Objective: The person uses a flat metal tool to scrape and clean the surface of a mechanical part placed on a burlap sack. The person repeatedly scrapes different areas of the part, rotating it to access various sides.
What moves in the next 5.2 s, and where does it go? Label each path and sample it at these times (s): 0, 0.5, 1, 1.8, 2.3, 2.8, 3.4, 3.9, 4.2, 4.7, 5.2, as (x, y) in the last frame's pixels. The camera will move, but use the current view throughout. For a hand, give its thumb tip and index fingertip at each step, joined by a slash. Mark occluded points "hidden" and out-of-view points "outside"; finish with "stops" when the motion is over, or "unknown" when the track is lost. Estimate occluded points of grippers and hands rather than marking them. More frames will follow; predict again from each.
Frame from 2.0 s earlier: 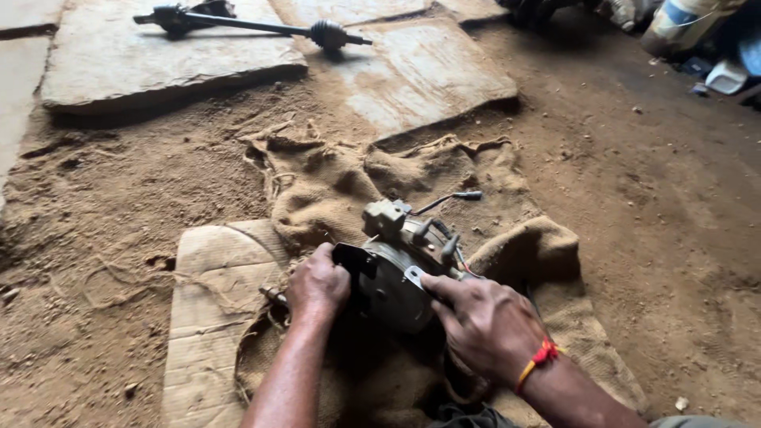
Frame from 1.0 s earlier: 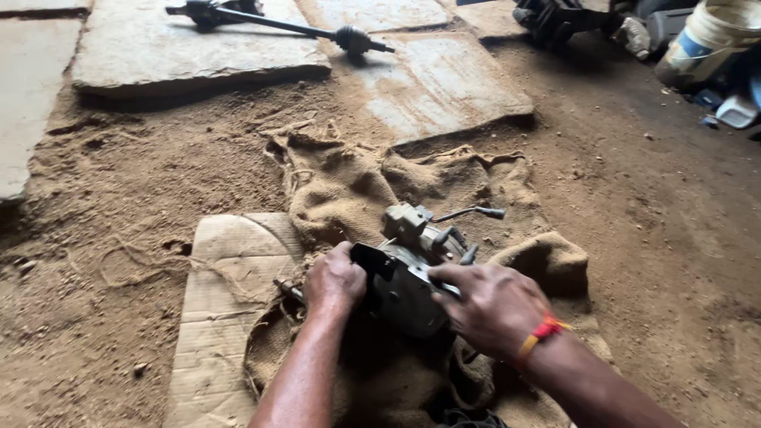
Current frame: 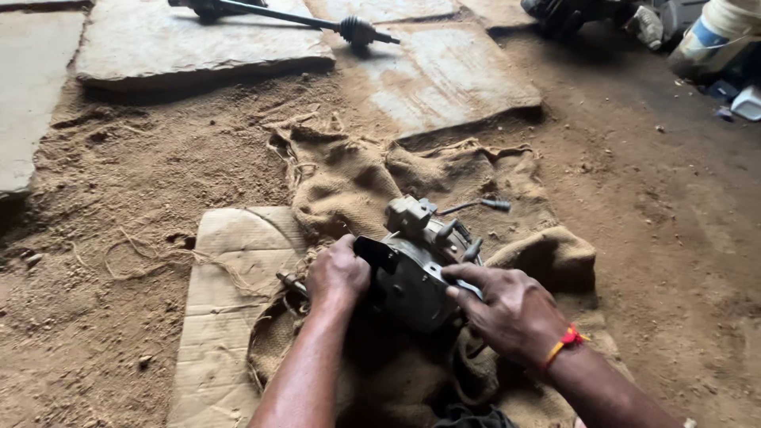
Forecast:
round grey metal mechanical part with black bracket: (416, 267) (419, 266) (412, 274) (416, 273) (419, 271) (417, 268) (413, 262) (416, 254) (401, 253) (410, 256) (408, 250)
long flat metal blade: (457, 283) (446, 266) (441, 265) (433, 263) (447, 274) (445, 273) (446, 272) (450, 256) (431, 255) (444, 261) (444, 268)
left hand: (347, 259)/(346, 236) (349, 261)/(348, 231) (349, 263)/(351, 242) (348, 261)/(350, 239) (348, 264)/(349, 240) (354, 261)/(352, 238) (348, 258)/(345, 244) (382, 284)/(356, 224) (405, 313)/(356, 231) (417, 317)/(365, 229) (416, 309)/(365, 226)
right hand: (447, 290)/(443, 271) (434, 278)/(432, 258) (412, 260)/(414, 248) (426, 274)/(423, 255) (445, 284)/(440, 266) (448, 285)/(447, 264) (454, 289)/(453, 271) (448, 263)/(444, 236) (444, 283)/(433, 245) (457, 286)/(445, 256) (457, 288)/(448, 258)

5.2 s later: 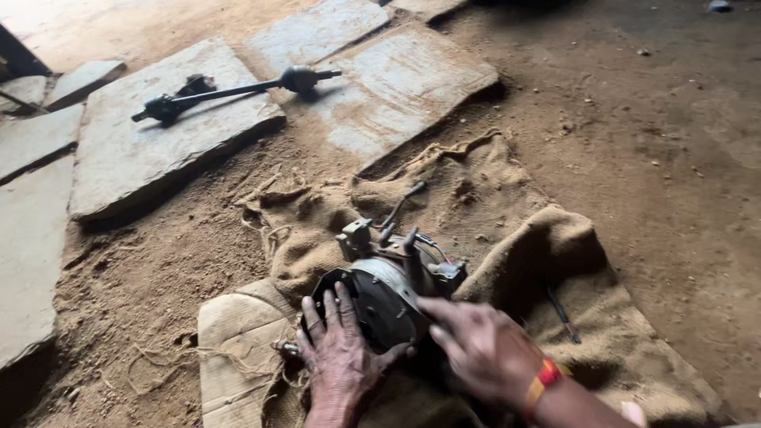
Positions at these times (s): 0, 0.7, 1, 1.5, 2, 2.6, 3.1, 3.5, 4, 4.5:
round grey metal mechanical part with black bracket: (386, 291) (386, 292) (382, 301) (382, 303) (382, 302) (380, 301) (379, 314) (375, 304) (375, 306) (373, 298)
long flat metal blade: (420, 306) (417, 293) (415, 304) (413, 305) (421, 312) (418, 312) (411, 315) (409, 305) (405, 294) (406, 299)
left hand: (412, 352)/(335, 282) (411, 357)/(332, 285) (410, 357)/(331, 289) (409, 362)/(330, 291) (406, 365)/(328, 292) (406, 364)/(327, 296) (411, 368)/(330, 297) (405, 366)/(327, 297) (408, 359)/(328, 293) (408, 356)/(329, 288)
right hand: (438, 325)/(423, 292) (424, 313)/(412, 288) (427, 317)/(416, 289) (412, 319)/(402, 290) (426, 331)/(405, 303) (424, 333)/(407, 302) (424, 329)/(407, 297) (414, 318)/(401, 293) (408, 304)/(400, 281) (418, 315)/(406, 280)

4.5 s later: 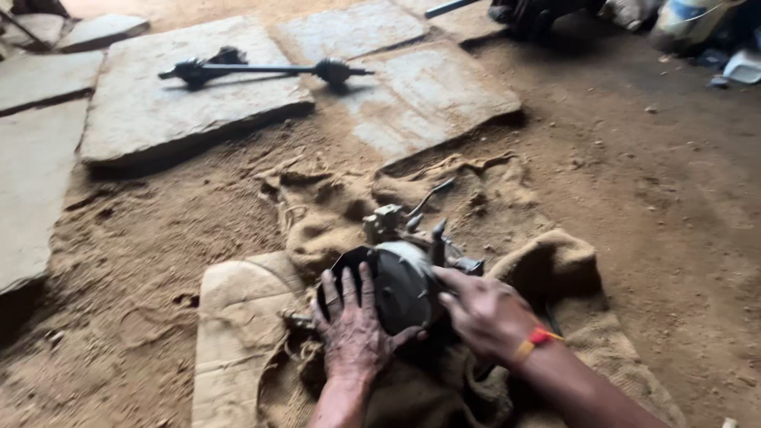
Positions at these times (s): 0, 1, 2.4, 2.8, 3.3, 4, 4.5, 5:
round grey metal mechanical part with black bracket: (402, 279) (425, 280) (442, 304) (456, 311) (438, 307) (445, 312) (446, 314) (438, 312)
long flat metal blade: (438, 283) (529, 333) (516, 254) (521, 260) (563, 329) (666, 343) (744, 341) (614, 406)
left hand: (427, 338)/(361, 263) (374, 279)/(331, 257) (390, 302)/(369, 278) (437, 362)/(404, 287) (406, 353)/(395, 287) (396, 340)/(396, 290) (397, 337)/(397, 292) (403, 340)/(398, 292)
right hand: (449, 298)/(439, 266) (489, 275)/(481, 265) (495, 253)/(491, 260) (505, 257)/(498, 267) (530, 251)/(514, 261) (644, 257)/(614, 235) (565, 275)/(550, 278) (486, 348)/(480, 316)

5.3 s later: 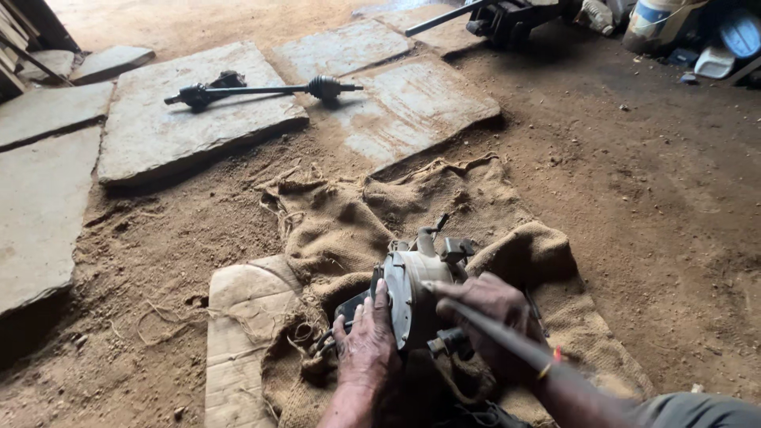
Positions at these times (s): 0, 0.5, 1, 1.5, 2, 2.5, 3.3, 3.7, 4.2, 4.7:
long flat metal blade: (529, 352) (498, 364) (516, 353) (512, 349) (493, 348) (592, 277) (517, 225) (473, 158) (440, 201) (443, 143)
right hand: (448, 313)/(444, 293) (436, 321)/(431, 288) (445, 305)/(433, 282) (440, 305)/(427, 279) (433, 309)/(423, 280) (477, 259)/(473, 249) (421, 244)/(419, 249) (432, 237)/(432, 232) (433, 211)/(416, 218) (424, 231)/(422, 222)

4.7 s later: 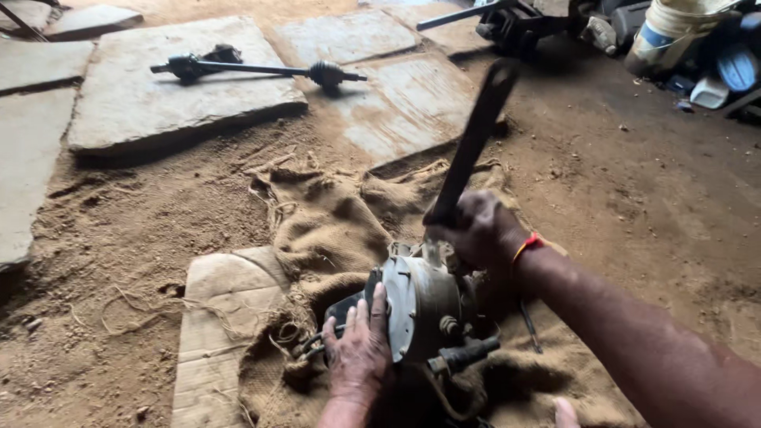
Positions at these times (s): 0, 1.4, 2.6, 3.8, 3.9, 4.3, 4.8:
long flat metal blade: (468, 152) (480, 146) (481, 147) (486, 157) (461, 166) (489, 150) (454, 152)
right hand: (439, 241)/(437, 232) (436, 215)/(438, 218) (440, 234)/(441, 236) (439, 239)/(437, 250) (446, 242)/(448, 247) (436, 235)/(433, 241) (438, 226)/(434, 238)

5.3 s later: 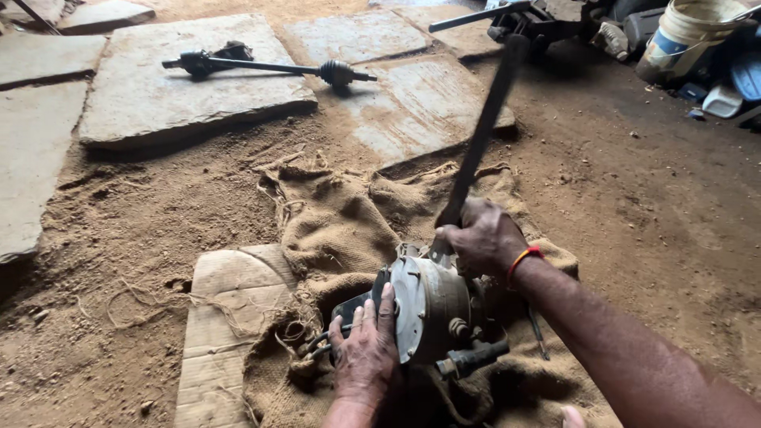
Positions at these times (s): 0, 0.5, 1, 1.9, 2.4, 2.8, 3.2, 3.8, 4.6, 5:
long flat metal blade: (478, 145) (480, 156) (517, 157) (554, 222) (540, 220) (563, 220) (606, 323) (528, 314) (538, 373) (553, 376)
right hand: (443, 229)/(443, 229) (436, 241)/(442, 250) (443, 252)/(444, 250) (443, 273)/(440, 260) (447, 283)/(424, 260) (443, 274)/(438, 261) (448, 315)/(444, 303) (445, 297)/(445, 286) (455, 326)/(447, 311) (456, 330)/(448, 320)

